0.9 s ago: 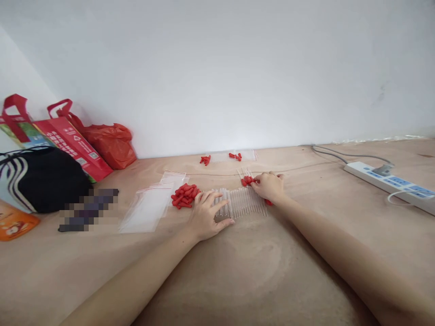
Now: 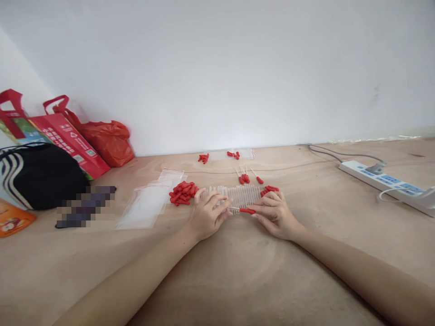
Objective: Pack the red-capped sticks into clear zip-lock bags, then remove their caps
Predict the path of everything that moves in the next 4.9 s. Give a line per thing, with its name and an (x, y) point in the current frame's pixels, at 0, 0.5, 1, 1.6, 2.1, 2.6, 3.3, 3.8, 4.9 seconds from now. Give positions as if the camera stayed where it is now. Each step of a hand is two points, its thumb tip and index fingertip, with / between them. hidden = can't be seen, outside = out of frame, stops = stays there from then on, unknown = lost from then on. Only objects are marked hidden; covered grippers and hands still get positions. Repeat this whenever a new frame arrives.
clear glass stick: (232, 209) (233, 217) (233, 220) (199, 188) (205, 198) hidden hidden hidden hidden
red rubber cap: (247, 211) (243, 217) (244, 221) (268, 187) (268, 187) (269, 188) hidden hidden hidden
clear glass stick: (254, 173) (254, 173) (254, 173) (254, 173) (254, 173) (254, 173) (253, 167) (229, 210) (208, 193)
red rubber cap: (260, 180) (260, 180) (260, 180) (260, 180) (260, 180) (260, 180) (261, 173) (243, 209) (261, 189)
left hand: (230, 211)/(233, 203) (231, 216)/(231, 217) (231, 217)/(230, 221) (194, 197)/(200, 187) (204, 200)/(207, 195) (210, 215)/(209, 198) (207, 209)/(208, 197) (224, 210)/(229, 208) (200, 201)/(207, 193)
right hand: (254, 215)/(246, 209) (243, 219)/(242, 217) (246, 223)/(246, 225) (271, 192)/(265, 188) (271, 190)/(274, 190) (271, 185)/(273, 186) (261, 176)/(265, 180) (247, 211)/(246, 209) (263, 194)/(260, 195)

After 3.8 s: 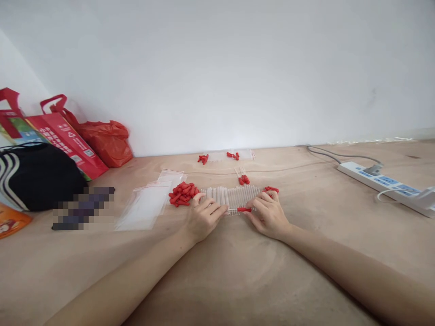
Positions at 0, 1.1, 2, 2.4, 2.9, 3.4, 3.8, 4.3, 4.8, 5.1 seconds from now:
clear glass stick: (230, 210) (209, 193) (207, 203) hidden hidden hidden hidden hidden hidden hidden
red rubber cap: (244, 209) (262, 190) (270, 185) (271, 189) hidden hidden hidden hidden hidden hidden
clear glass stick: hidden hidden hidden hidden (241, 170) (243, 167) (235, 214) (232, 224) (221, 215) (218, 192)
red rubber cap: hidden hidden hidden hidden (246, 180) (257, 176) (251, 215) (242, 224) (262, 197) (275, 180)
left hand: (225, 210)/(229, 208) (200, 202)/(207, 194) (204, 208)/(210, 206) (202, 215)/(209, 206) (211, 216)/(214, 199) (209, 213)/(208, 192) (229, 224)/(232, 212) (230, 223)/(230, 226) (214, 218)/(219, 215) (213, 201)/(222, 195)
right hand: (247, 211)/(246, 210) (263, 195)/(260, 195) (272, 185)/(274, 187) (277, 182)/(277, 188) (244, 176)/(251, 181) (252, 175)/(255, 181) (251, 218)/(251, 218) (245, 224)/(246, 225) (265, 201)/(263, 202) (277, 185)/(275, 183)

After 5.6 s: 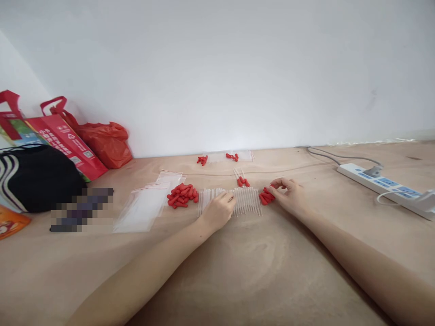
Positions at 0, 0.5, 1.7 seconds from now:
left hand: (232, 204)/(233, 207) (233, 220)/(231, 208) (235, 217)/(229, 198)
right hand: (268, 188)/(271, 188) (272, 184)/(274, 188) (250, 176)/(255, 179)

